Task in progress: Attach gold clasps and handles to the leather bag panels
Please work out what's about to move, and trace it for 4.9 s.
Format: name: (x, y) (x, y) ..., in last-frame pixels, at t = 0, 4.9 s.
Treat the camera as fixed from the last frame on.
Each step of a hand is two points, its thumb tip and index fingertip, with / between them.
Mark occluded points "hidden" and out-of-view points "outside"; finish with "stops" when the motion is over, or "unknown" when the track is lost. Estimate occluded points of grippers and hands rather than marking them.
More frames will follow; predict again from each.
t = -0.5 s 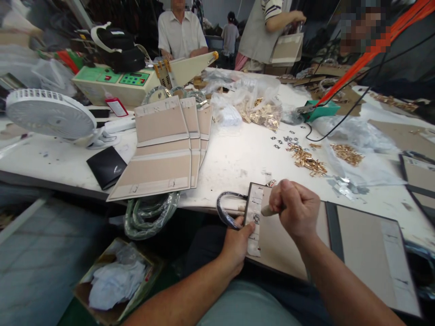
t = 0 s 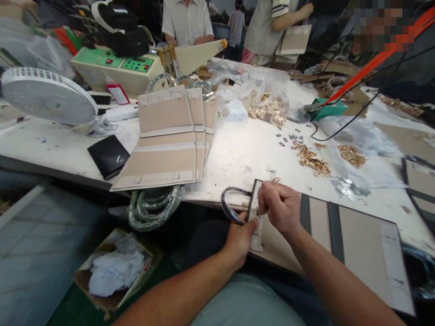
beige bag panel with black trim and handles: (326, 243) (277, 196)
left hand: (263, 220)/(260, 215) (249, 128)/(251, 138)
right hand: (269, 183)/(272, 211) (281, 130)/(270, 138)

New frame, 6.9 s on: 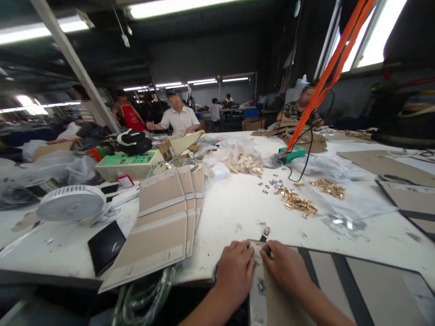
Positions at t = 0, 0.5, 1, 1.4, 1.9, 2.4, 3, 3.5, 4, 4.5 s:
beige bag panel with black trim and handles: (334, 292) (293, 256) (326, 273) (331, 297) (331, 302) (333, 306) (334, 319) (311, 270) (253, 252) (325, 294)
wooden-handled pressing tool: (270, 253) (268, 259) (266, 265) (272, 256) (346, 227) (366, 230) (275, 249) (274, 244) (273, 240) (272, 235)
small silver backing plate: hidden hidden hidden hidden hidden (343, 226) (260, 252) (259, 250) (259, 247) (258, 244)
left hand: (256, 261)/(259, 253) (253, 263)/(254, 252) (254, 268)/(256, 249) (249, 258)/(256, 245) (252, 257)/(256, 243) (255, 264)/(258, 247) (257, 265)/(257, 246) (256, 271)/(255, 251) (251, 261)/(248, 249) (258, 254)/(253, 252)

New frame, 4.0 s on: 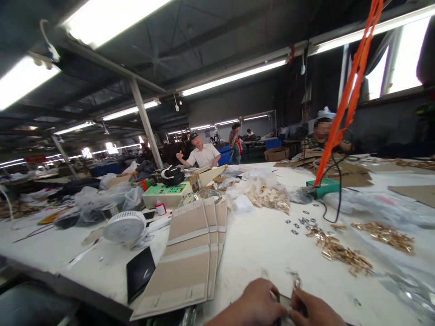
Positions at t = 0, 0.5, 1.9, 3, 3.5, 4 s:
beige bag panel with black trim and handles: (286, 310) outside outside outside outside outside
wooden-handled pressing tool: (311, 295) (309, 288) (294, 298) (302, 298) (354, 306) (344, 292)
left hand: (283, 320)/(279, 303) (291, 311)/(285, 307) (290, 306)/(282, 301) (286, 304)/(282, 301) (288, 306)/(284, 302) (256, 243)/(257, 243)
right hand: (296, 313)/(296, 315) (301, 288)/(305, 298) (279, 260)/(290, 285) (279, 279)/(298, 305) (311, 292)/(320, 297) outside

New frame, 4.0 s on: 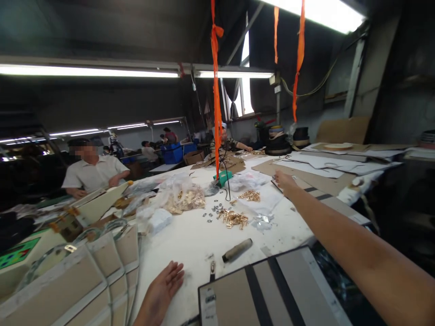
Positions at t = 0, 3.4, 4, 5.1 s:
left hand: (174, 266)/(176, 265) (169, 276)/(173, 278) (117, 284)/(133, 281) (133, 277)/(142, 277)
right hand: (273, 171)/(270, 176) (254, 185)/(256, 188) (257, 195)/(256, 201) (224, 218)/(226, 224)

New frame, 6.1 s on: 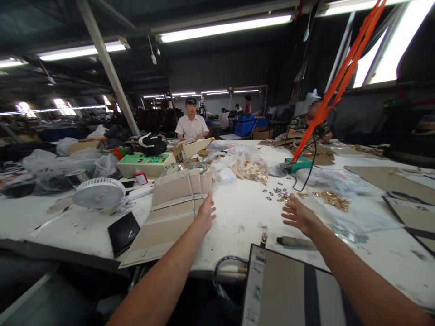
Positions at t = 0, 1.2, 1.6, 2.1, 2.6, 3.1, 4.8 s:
beige bag panel with black trim and handles: (306, 293) (306, 293) (306, 293) (306, 293) (260, 276) (267, 275) (324, 277)
right hand: (289, 199)/(285, 207) (280, 203)/(279, 209) (280, 205)/(280, 211) (266, 204)/(264, 204) (256, 258)/(256, 245) (261, 259)/(260, 250) (390, 209)/(397, 218)

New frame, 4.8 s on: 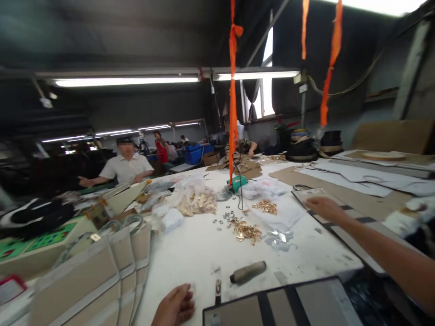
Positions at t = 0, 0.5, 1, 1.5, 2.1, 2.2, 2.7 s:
beige bag panel with black trim and handles: (280, 308) (280, 308) outside (278, 325) outside outside outside
wooden-handled pressing tool: (248, 272) (244, 281) (247, 273) (252, 280) (252, 280) (252, 280) hidden
small silver backing plate: hidden hidden outside hidden hidden hidden (221, 261)
left hand: (190, 285)/(189, 290) (195, 299)/(196, 311) outside outside outside outside (169, 304)/(155, 278)
right hand: (295, 210)/(302, 213) (245, 288)/(241, 278) (246, 277)/(243, 269) outside outside outside (223, 277)/(218, 267)

